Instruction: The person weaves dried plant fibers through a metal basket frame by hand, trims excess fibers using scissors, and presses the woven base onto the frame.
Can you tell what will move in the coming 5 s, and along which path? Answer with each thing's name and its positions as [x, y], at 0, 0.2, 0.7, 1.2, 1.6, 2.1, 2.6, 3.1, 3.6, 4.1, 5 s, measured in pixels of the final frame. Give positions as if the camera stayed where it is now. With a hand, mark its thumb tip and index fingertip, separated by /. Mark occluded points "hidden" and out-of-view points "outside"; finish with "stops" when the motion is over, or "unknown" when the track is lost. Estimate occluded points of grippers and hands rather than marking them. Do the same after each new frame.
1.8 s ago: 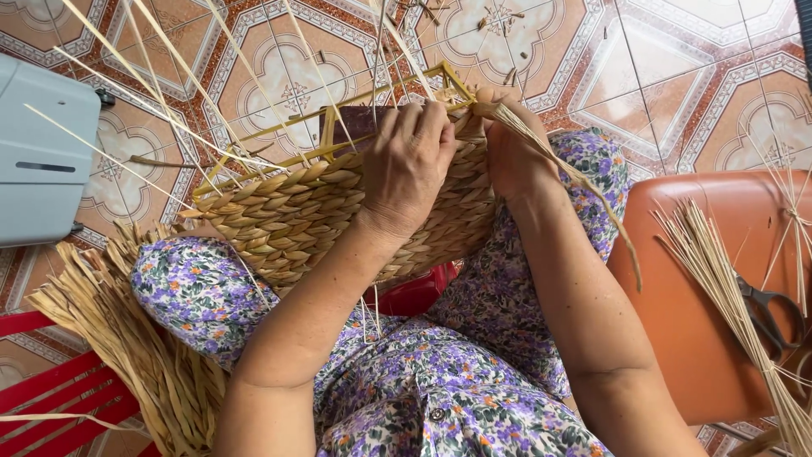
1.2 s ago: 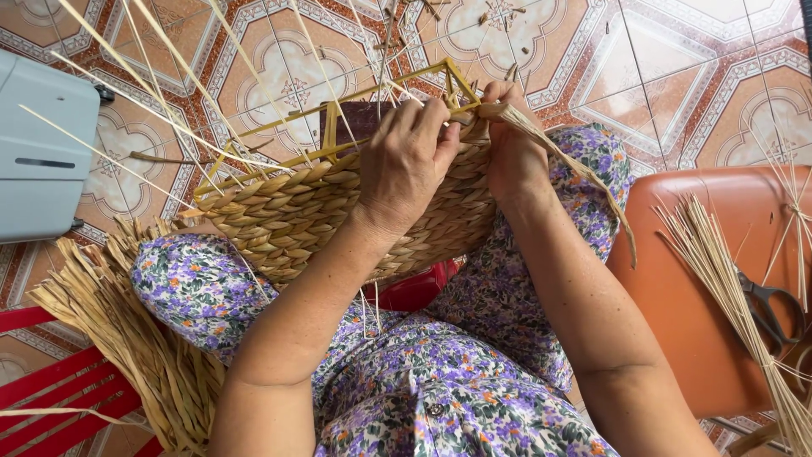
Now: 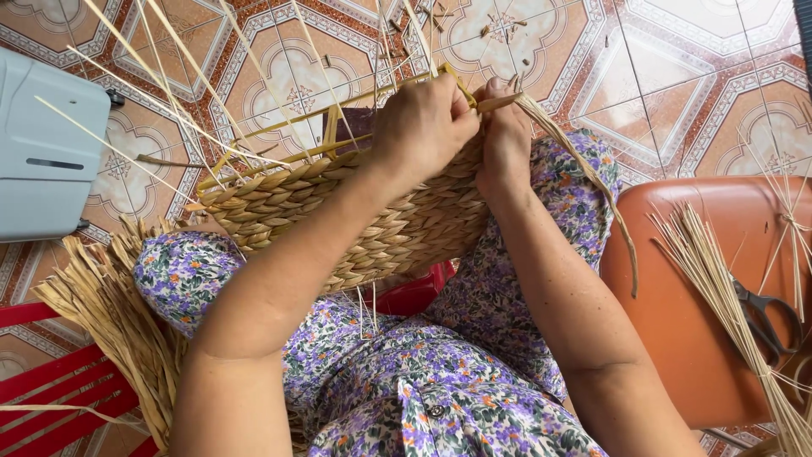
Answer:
long dried fiber strand: [584, 163] [586, 164] [595, 164] [600, 160] [607, 149] [596, 122] [599, 116] [592, 110] [633, 127] [641, 163] [483, 192]
wide dried fiber strand: hidden hidden [468, 106] [466, 116] [456, 129] [440, 158] [446, 264] [427, 185] [403, 175] [428, 191] [428, 191]
left hand: [466, 115]/[456, 119] [465, 126]/[462, 120] [462, 128]/[451, 113] [463, 135]/[449, 116] [457, 147]/[434, 141] [436, 199]/[401, 208] [426, 309]/[430, 293] [398, 220]/[399, 180] [411, 216]/[397, 183] [475, 116]/[463, 74] [454, 120]/[445, 124]
right hand: [503, 80]/[477, 96] [504, 79]/[478, 99] [498, 77]/[477, 101] [497, 74]/[481, 99] [497, 73]/[482, 98] [494, 76]/[483, 99] [499, 71]/[485, 92] [484, 109]/[467, 88] [472, 109]/[467, 104] [478, 104]/[471, 93] [449, 70]/[453, 70]

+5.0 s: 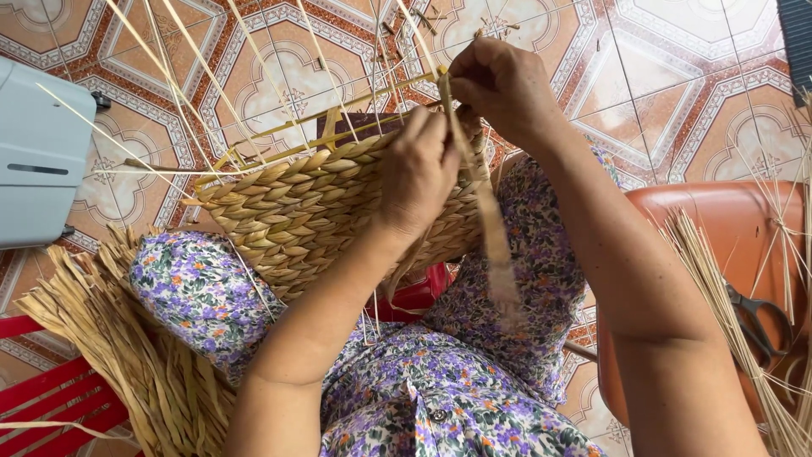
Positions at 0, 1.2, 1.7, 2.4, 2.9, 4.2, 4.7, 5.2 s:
woven basket on yellow metal frame: [349, 203] [353, 194] [353, 191] [356, 193] [353, 190] [358, 195] stops
long dried fiber strand: [485, 197] [282, 150] [286, 147] [299, 147] [297, 143] [363, 181] stops
wide dried fiber strand: [406, 260] [406, 260] [406, 260] [406, 258] [359, 247] [300, 64] [236, 128] [220, 164]
left hand: [459, 125]/[450, 129] [391, 128]/[381, 125] [452, 120]/[441, 107] [462, 121]/[442, 128] [416, 129]/[413, 118] [334, 56]/[387, 73] [373, 107]/[348, 78] [353, 138]/[343, 132]
right hand: [453, 76]/[457, 77] [451, 76]/[457, 79] [453, 78]/[455, 80] [456, 76]/[457, 78] [463, 67]/[458, 64] [440, 85]/[442, 72] [431, 76]/[422, 70] [433, 82]/[439, 76]

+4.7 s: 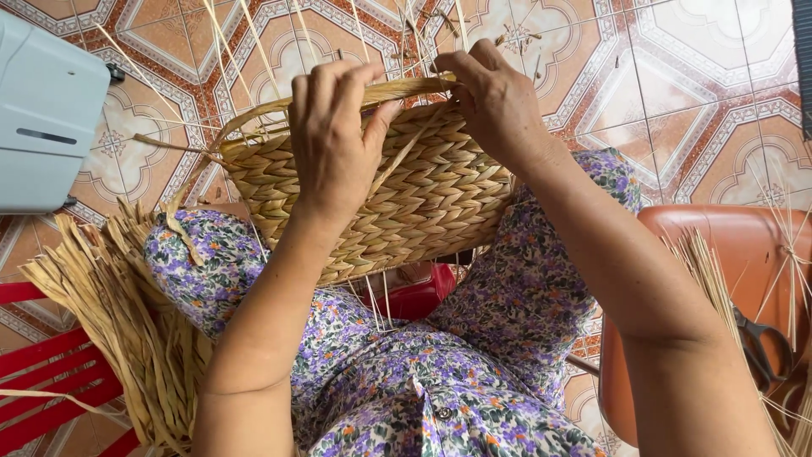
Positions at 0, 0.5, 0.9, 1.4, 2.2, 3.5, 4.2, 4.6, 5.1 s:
long dried fiber strand: [396, 161] [396, 161] [379, 128] [349, 43] [375, 129] hidden [358, 146] [358, 142] [340, 57]
wide dried fiber strand: [260, 110] [238, 146] [238, 144] [238, 144] [244, 141] [369, 49] [220, 152] [195, 152] [195, 152]
left hand: [396, 102]/[375, 71] [370, 132]/[361, 125] [392, 141]/[403, 122] [421, 112]/[406, 124] [365, 114]/[356, 104] [403, 82]/[409, 80] [351, 130]/[339, 122] [357, 156]/[361, 135] [360, 98]/[359, 99]
right hand: [452, 77]/[444, 71] [455, 83]/[461, 78] [477, 57]/[473, 64] [437, 91]/[439, 84] [436, 79]/[440, 81] [420, 95]/[426, 78] [410, 89]/[412, 87] [428, 70]/[431, 76] [398, 92]/[399, 91]

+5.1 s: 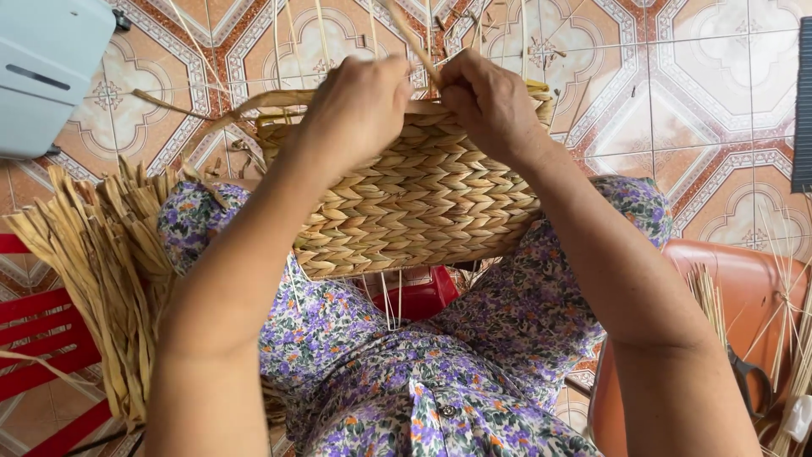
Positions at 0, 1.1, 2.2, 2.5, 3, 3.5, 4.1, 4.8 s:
long dried fiber strand: [409, 36] [387, 125] [370, 181] stops
wide dried fiber strand: [266, 99] [266, 99] [285, 58] [306, 36] [328, 67] [336, 109] [356, 187] [389, 113]
left hand: [417, 82]/[414, 83] [376, 136]/[387, 111] [374, 88]/[382, 99] [400, 93]/[390, 94] [423, 115]/[417, 107] [433, 120]/[420, 109] [431, 121]/[419, 113] [427, 123]/[410, 113]
right hand: [451, 82]/[452, 81] [462, 57]/[460, 59] [436, 112]/[424, 96] [444, 117]/[429, 100] [423, 46]/[421, 41] [429, 109]/[428, 112] [433, 113]/[418, 104] [437, 113]/[428, 106]

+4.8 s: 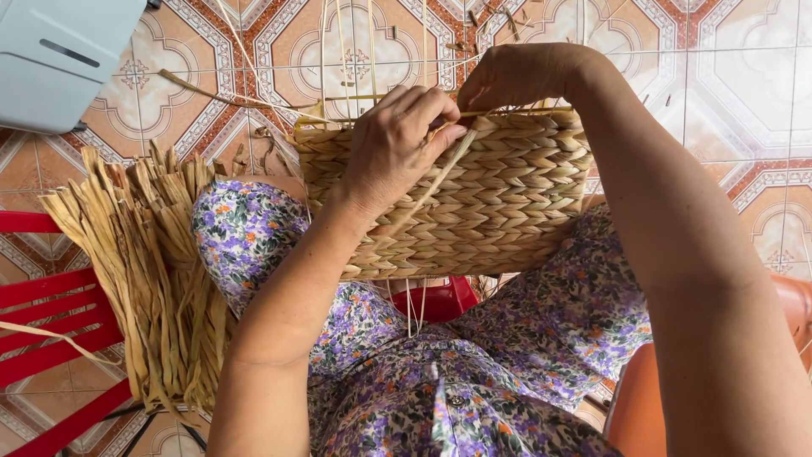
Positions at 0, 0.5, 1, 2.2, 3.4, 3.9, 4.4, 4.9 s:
long dried fiber strand: [429, 192] [429, 192] [429, 192] [429, 192] [429, 192] [423, 171] [389, 89] [449, 79]
wide dried fiber strand: [438, 124] [440, 120] [437, 121] [415, 122] [332, 181] [300, 166] [286, 167] [275, 169]
left hand: [463, 132]/[448, 121] [454, 131]/[446, 117] [424, 118]/[428, 119] [395, 121]/[386, 132] [351, 121]/[383, 134] [433, 178]/[414, 137] [422, 99]/[385, 90] [450, 117]/[440, 121]
right hand: [468, 120]/[458, 112] [469, 115]/[460, 109] [478, 107]/[467, 106] [466, 115]/[455, 105] [459, 107]/[487, 83] [603, 13]/[592, 14] [444, 102]/[447, 101] [455, 87]/[456, 90]

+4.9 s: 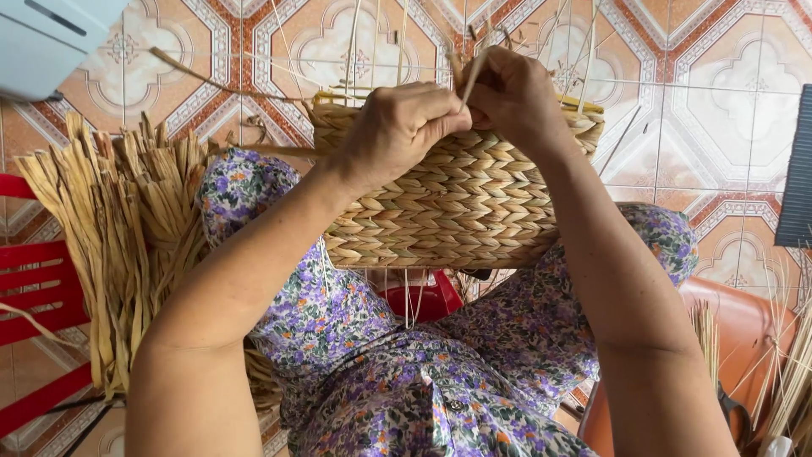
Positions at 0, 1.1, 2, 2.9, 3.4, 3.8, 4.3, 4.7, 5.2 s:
long dried fiber strand: [472, 76] hidden [384, 157] [384, 157] [384, 157] [397, 116] [390, 116] [382, 113] [377, 107]
wide dried fiber strand: [285, 150] [380, 52] [360, 28] [288, 92] hidden hidden hidden hidden hidden
left hand: [466, 115]/[454, 119] [401, 96]/[373, 79] [379, 104]/[371, 83] [410, 65]/[407, 24] [391, 120]/[379, 110] [382, 120]/[391, 104] [376, 112]/[374, 103] [372, 114]/[368, 104] [361, 103]/[358, 98]
right hand: [469, 88]/[469, 91] [429, 94]/[434, 93] [431, 84]/[434, 77] [427, 91]/[425, 94] [427, 94]/[442, 93] [463, 54]/[459, 64] [465, 48]/[458, 54] [441, 55]/[438, 59] outside

